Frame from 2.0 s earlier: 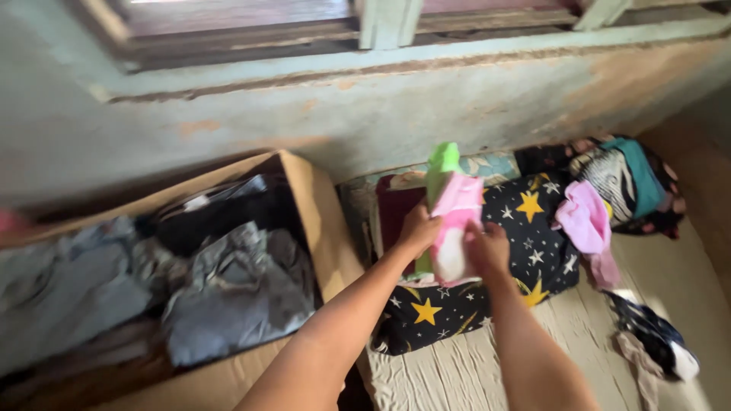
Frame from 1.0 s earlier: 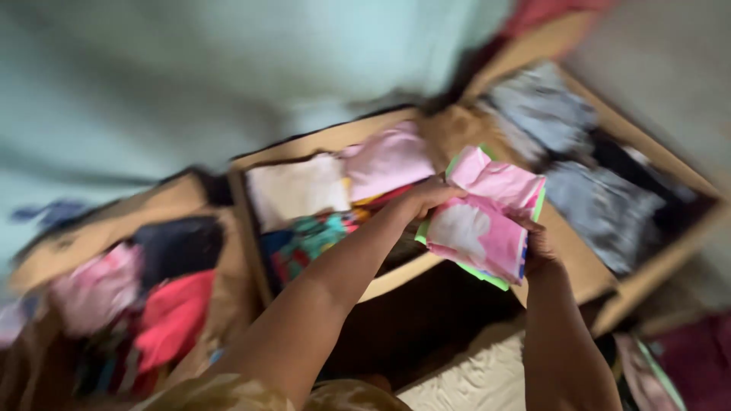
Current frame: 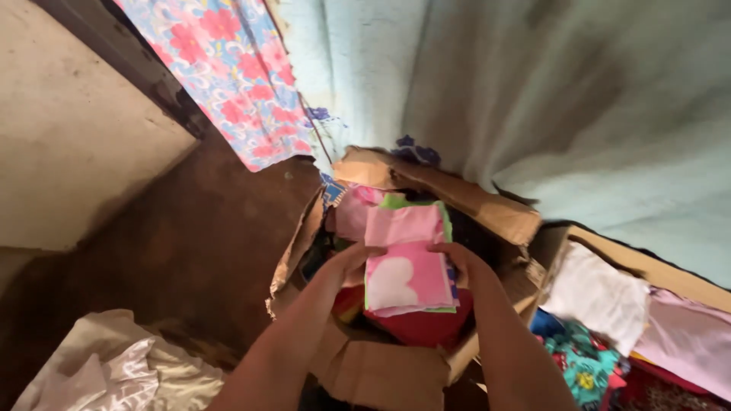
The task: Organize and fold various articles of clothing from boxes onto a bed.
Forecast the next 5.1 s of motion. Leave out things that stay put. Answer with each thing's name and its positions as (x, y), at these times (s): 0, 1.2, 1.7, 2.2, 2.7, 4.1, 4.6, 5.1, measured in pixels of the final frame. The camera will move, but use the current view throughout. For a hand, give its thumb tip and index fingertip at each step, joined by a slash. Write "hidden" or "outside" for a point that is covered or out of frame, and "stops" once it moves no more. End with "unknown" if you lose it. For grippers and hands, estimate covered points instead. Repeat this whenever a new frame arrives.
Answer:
pink and green folded clothes stack: (408, 258) (449, 201) (445, 201) (455, 238) stops
left hand: (388, 251)/(392, 238) (439, 214)/(443, 218) (442, 229)/(446, 224) (491, 264)/(500, 251) outside outside outside outside
right hand: (432, 244)/(435, 254) (467, 200)/(466, 171) (443, 216)/(461, 193) (508, 244)/(507, 243) outside outside outside outside

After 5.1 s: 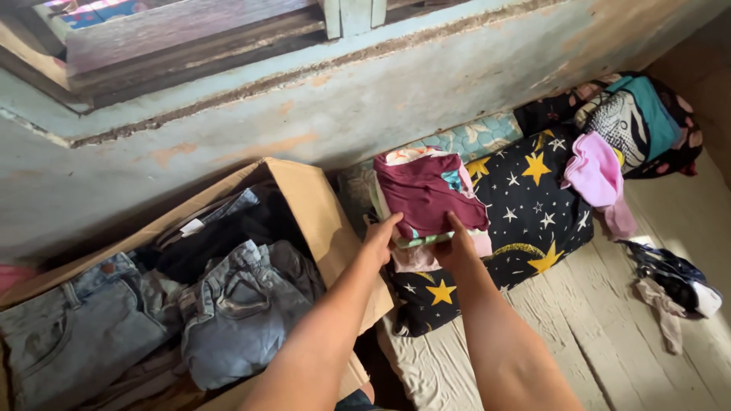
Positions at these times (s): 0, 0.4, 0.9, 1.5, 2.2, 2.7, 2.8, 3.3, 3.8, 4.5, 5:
maroon-topped folded clothes stack: (426, 198) (430, 196) (432, 196) (434, 211) (435, 232) (422, 322) (411, 345) outside outside outside outside
left hand: (400, 214)/(395, 220) (403, 203)/(400, 205) (413, 210)/(400, 215) (411, 214)/(412, 219) (402, 229)/(380, 215) (392, 364)/(362, 328) (386, 402)/(349, 360) outside outside outside outside
right hand: (450, 214)/(442, 220) (450, 211)/(448, 211) (459, 223)/(450, 227) (489, 221)/(469, 230) (484, 233)/(468, 232) (442, 285)/(438, 278) (429, 305)/(425, 294) outside outside outside outside

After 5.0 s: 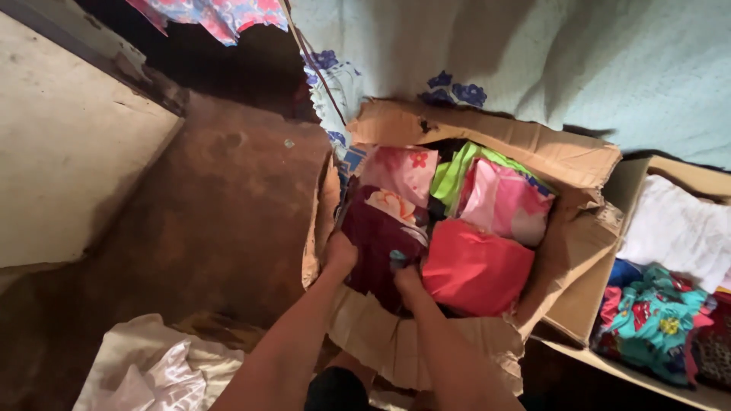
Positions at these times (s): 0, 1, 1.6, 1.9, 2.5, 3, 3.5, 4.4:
maroon-topped folded clothes stack: (383, 240) (391, 243) (417, 351) stops
left hand: (351, 247)/(344, 241) (395, 271)/(399, 253) (524, 311)/(538, 286) outside outside outside outside unknown
right hand: (391, 266)/(396, 262) (421, 265)/(429, 239) (602, 365)/(662, 346) outside outside outside outside unknown

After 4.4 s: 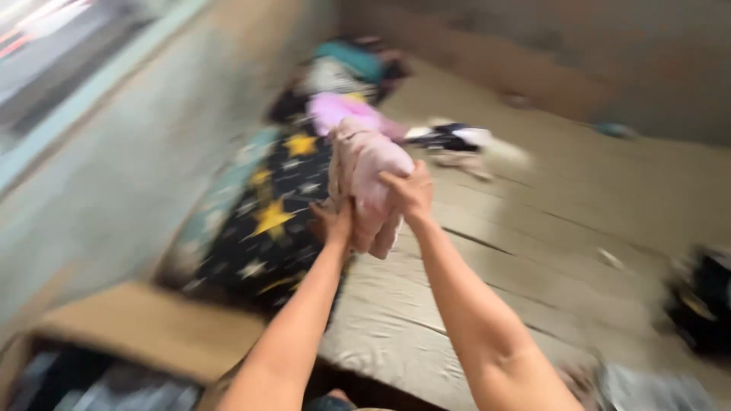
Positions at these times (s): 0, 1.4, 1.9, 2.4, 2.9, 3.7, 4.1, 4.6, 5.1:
pale pink ruffled folded garment: (369, 185) outside outside outside outside outside outside outside outside
left hand: (350, 198)/(309, 203) outside outside outside outside outside outside outside outside
right hand: (381, 174)/(406, 167) outside outside outside outside outside outside outside outside

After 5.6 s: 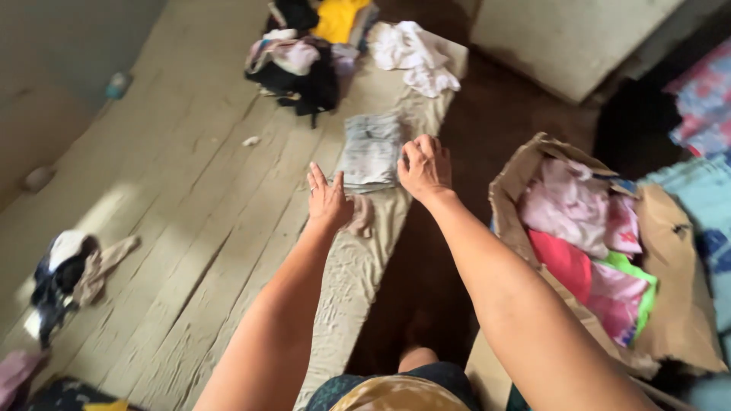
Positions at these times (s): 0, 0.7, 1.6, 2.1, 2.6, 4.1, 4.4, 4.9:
lilac-pink cloth: (17, 374) (17, 374) (17, 374) (17, 374) (17, 374) outside outside outside
left hand: (351, 204)/(339, 170) (271, 219)/(263, 190) (291, 178)/(277, 151) (292, 201)/(279, 181) (191, 325)/(154, 305) outside outside outside
right hand: (399, 161)/(404, 154) (318, 169)/(319, 157) (343, 142)/(335, 111) (353, 166)/(341, 137) (242, 247)/(212, 225) outside outside (3, 393)/outside

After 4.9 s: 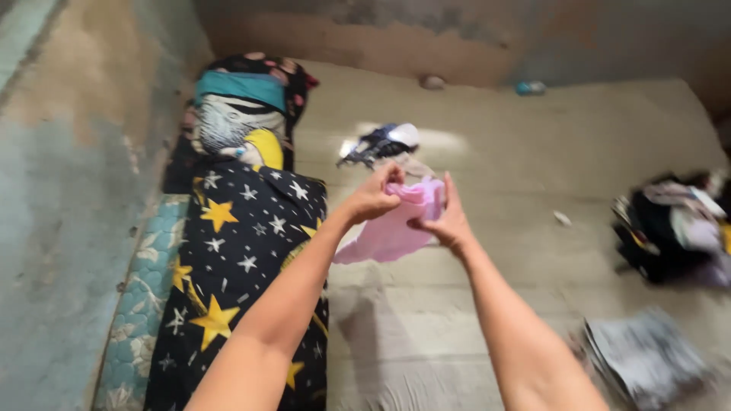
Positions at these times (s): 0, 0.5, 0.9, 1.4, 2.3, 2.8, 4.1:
lilac-pink cloth: (396, 223) (523, 302) (583, 275) (621, 334) outside outside outside
left hand: (395, 198)/(399, 183) (551, 254)/(561, 218) (494, 264)/(484, 271) (586, 291)/(571, 277) outside outside outside
right hand: (410, 224)/(448, 173) (544, 285)/(541, 271) (571, 272)/(583, 270) (712, 337)/(710, 335) outside outside outside

